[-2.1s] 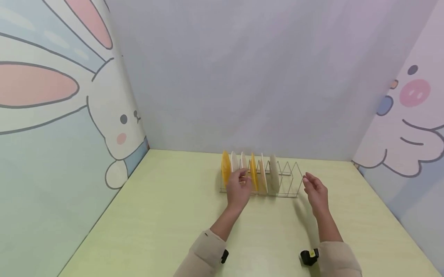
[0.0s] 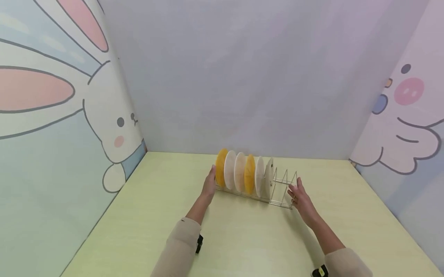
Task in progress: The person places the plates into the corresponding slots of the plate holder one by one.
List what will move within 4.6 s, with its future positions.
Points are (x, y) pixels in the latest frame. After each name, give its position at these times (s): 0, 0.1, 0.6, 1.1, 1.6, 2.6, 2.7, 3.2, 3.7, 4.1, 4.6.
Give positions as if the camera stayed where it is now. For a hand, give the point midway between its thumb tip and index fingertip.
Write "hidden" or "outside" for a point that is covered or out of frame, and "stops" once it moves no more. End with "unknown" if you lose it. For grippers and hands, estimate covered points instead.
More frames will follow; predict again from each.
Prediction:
beige patterned plate: (268, 178) (268, 179) (268, 181) (269, 181) (268, 182) (259, 186) (259, 185) (259, 185) (259, 186) (255, 185) (253, 184)
left hand: (217, 167) (216, 167) (212, 171) (219, 183) (224, 180) (222, 176) (225, 180) (234, 184) (233, 181) (237, 175) (237, 173)
right hand: (299, 184) (298, 186) (304, 178) (302, 171) (302, 174) (291, 176) unknown

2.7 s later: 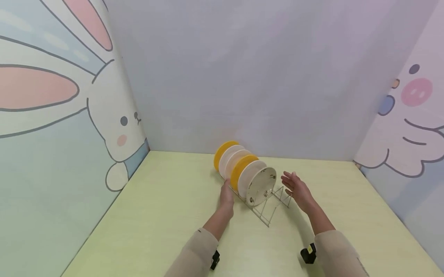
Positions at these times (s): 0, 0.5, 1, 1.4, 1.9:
left hand: (227, 180) (236, 184) (236, 181) (240, 176) (239, 173)

